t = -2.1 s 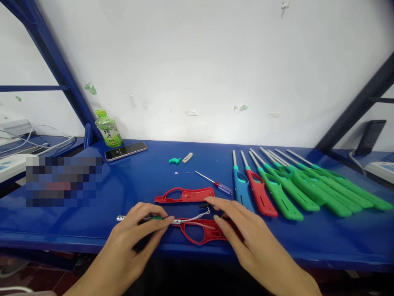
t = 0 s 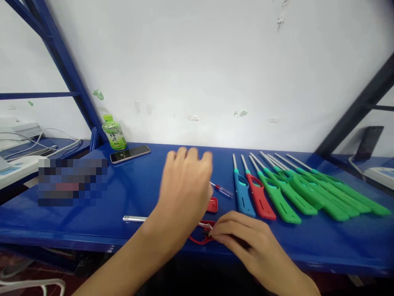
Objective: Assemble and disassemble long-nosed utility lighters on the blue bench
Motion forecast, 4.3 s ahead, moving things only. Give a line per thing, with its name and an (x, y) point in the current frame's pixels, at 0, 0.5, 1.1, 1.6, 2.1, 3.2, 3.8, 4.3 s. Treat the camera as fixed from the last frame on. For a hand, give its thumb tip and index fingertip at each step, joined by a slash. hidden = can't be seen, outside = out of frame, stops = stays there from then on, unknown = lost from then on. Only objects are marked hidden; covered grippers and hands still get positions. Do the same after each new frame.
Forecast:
green plastic trigger: hidden (177, 164) (190, 202) (197, 231) (201, 231) stops
left hand: (199, 166)/(205, 165) (177, 159)/(175, 154) (184, 195)/(184, 202) (183, 224)/(191, 226) (188, 222)/(196, 228) (196, 220)/(201, 225) (193, 219)/(199, 226) (189, 218)/(197, 226)
right hand: (215, 236)/(208, 240) (214, 235)/(208, 237) (215, 232)/(207, 232) (215, 232)/(206, 229) (216, 233)/(208, 234) (229, 222)/(222, 222) (217, 226)/(210, 232) (219, 219)/(215, 231)

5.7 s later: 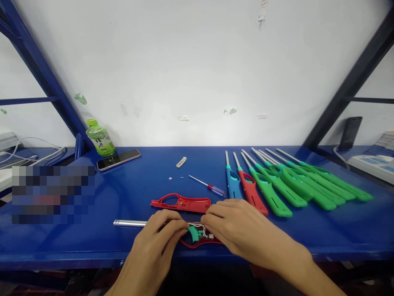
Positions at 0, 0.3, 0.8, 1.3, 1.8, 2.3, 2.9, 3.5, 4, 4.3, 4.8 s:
left hand: (182, 223)/(189, 230) (182, 223)/(191, 229) (182, 222)/(191, 226) (180, 223)/(192, 230) (179, 222)/(191, 230) (182, 224)/(191, 231) (184, 225)/(193, 231) (186, 224)/(193, 228) (182, 222)/(194, 218) (180, 222)/(195, 220) (173, 229)/(194, 222)
right hand: (211, 224)/(209, 232) (207, 220)/(209, 227) (212, 235)/(208, 237) (211, 233)/(209, 235) (210, 233)/(208, 237) (211, 230)/(211, 234) (209, 233)/(210, 235) (207, 230)/(208, 229) (208, 231)/(207, 228) (209, 231)/(208, 229) (212, 233)/(208, 230)

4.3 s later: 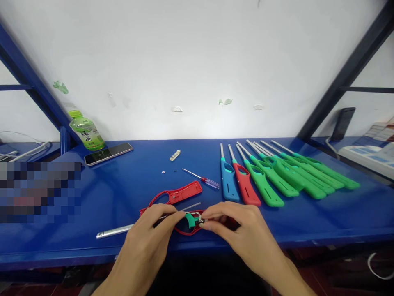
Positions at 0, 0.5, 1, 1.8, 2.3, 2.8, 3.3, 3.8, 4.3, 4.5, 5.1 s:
left hand: (171, 216)/(186, 214) (163, 224)/(186, 216) (173, 233)/(190, 219) (189, 226)/(191, 226) (150, 229)/(164, 221) (148, 230)/(163, 225) (156, 230)/(163, 233) (162, 220)/(183, 217) (166, 219)/(183, 217) (165, 219)/(184, 216) (162, 223)/(186, 214)
right hand: (201, 224)/(200, 222) (203, 226)/(199, 223) (204, 230)/(200, 233) (206, 225)/(201, 231) (207, 228)/(201, 231) (207, 227)/(201, 231) (207, 228)/(201, 231) (205, 228)/(202, 206) (190, 216)/(181, 215) (191, 217)/(182, 216) (192, 217)/(180, 219)

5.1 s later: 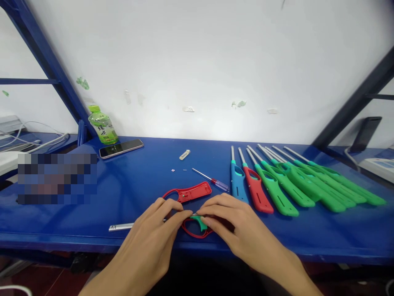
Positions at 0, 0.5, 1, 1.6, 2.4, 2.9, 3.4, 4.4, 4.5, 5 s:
clear fuel tank: (185, 155) (185, 155) (185, 155) (185, 155) (185, 155) (185, 155) (185, 155) (186, 155) (185, 149) (239, 156)
tiny white plastic piece: (173, 170) (173, 170) (173, 170) (173, 170) (173, 170) (173, 170) (173, 170) (174, 172) (174, 171) (177, 163)
left hand: (173, 220)/(197, 213) (175, 218)/(197, 216) (176, 218)/(195, 219) (173, 218)/(195, 217) (167, 224)/(196, 216) (165, 225)/(195, 217) (151, 178)/(165, 174) (176, 173)/(174, 167) (177, 172)/(175, 167) (171, 162)/(175, 165)
right hand: (203, 217)/(191, 218) (201, 218)/(195, 219) (201, 218)/(196, 218) (202, 218)/(196, 213) (208, 210)/(205, 223) (212, 202)/(208, 209) (199, 160)/(191, 159) (184, 162)/(181, 154) (184, 157)/(181, 149) (229, 162)/(232, 147)

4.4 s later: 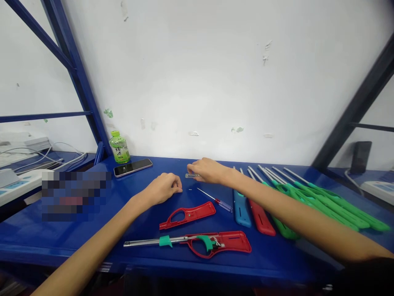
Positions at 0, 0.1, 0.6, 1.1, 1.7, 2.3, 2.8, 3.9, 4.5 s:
open red lighter body with metal nozzle: (197, 243) (197, 243) (197, 243) (197, 243) (197, 243) (197, 243) (197, 243) (215, 243) (214, 245)
clear fuel tank: (193, 175) (192, 170) (237, 180) (221, 190) (216, 195) (206, 201) (206, 200) (237, 228) (234, 232)
tiny white plastic piece: (181, 191) (181, 190) (186, 183) (200, 190) (199, 197) (196, 200) (197, 196) hidden hidden
left hand: (183, 191)/(180, 186) (184, 191)/(182, 186) (182, 182)/(185, 184) (203, 190)/(201, 192) (207, 199)/(192, 196) (203, 196)/(172, 203) (205, 195)/(174, 206) (212, 230)/(216, 238) (207, 228)/(210, 234)
right hand: (190, 181)/(188, 173) (191, 177)/(188, 169) (230, 184)/(232, 173) (217, 196)/(231, 202) (215, 198)/(221, 209) (218, 200)/(195, 199) (217, 202)/(195, 196) (238, 232)/(226, 226) (234, 237)/(223, 232)

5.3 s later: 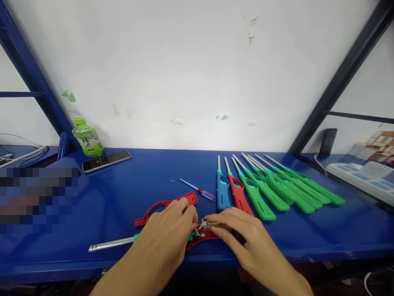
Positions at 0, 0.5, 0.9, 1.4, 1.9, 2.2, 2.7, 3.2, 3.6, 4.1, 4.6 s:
left hand: (183, 221)/(192, 227) (181, 225)/(191, 229) (182, 224)/(192, 231) (184, 222)/(190, 229) (182, 224)/(191, 236) (181, 227)/(192, 237) (183, 228)/(194, 235) (163, 220)/(183, 222) (178, 224)/(184, 234) (174, 227)/(182, 240) (166, 233)/(185, 239)
right hand: (214, 227)/(203, 224) (213, 229)/(203, 224) (212, 231)/(201, 227) (214, 231)/(204, 227) (215, 229)/(206, 225) (217, 230)/(207, 225) (217, 230)/(206, 226) (218, 224)/(206, 220) stops

